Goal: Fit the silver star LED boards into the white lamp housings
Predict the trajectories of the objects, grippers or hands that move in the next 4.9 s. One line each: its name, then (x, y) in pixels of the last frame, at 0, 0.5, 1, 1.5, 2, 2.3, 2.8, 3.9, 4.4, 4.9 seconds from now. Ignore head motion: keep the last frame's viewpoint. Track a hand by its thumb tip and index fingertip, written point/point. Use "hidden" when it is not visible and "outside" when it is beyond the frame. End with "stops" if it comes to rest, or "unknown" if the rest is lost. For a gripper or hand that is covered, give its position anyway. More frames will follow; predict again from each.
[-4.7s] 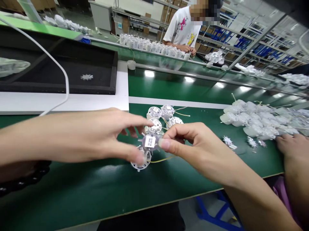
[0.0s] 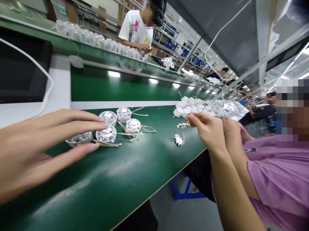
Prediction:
silver star LED board: (186, 124) (91, 122) (68, 115) (63, 98) (65, 105) (61, 98) (47, 95) (46, 98) (72, 72) (67, 51)
right hand: (187, 115)/(183, 117) (95, 97)/(105, 99) (73, 115)/(74, 112) (81, 105)/(83, 119) (81, 111)/(79, 118) (72, 117)/(65, 94) (57, 95)/(59, 85) (59, 98)/(76, 114) (73, 73)/(88, 81) (59, 42)/(66, 47)

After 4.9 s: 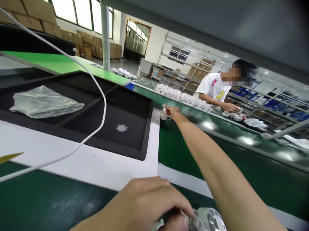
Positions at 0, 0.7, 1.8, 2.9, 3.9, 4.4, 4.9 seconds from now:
silver star LED board: (165, 108) hidden hidden outside outside hidden hidden

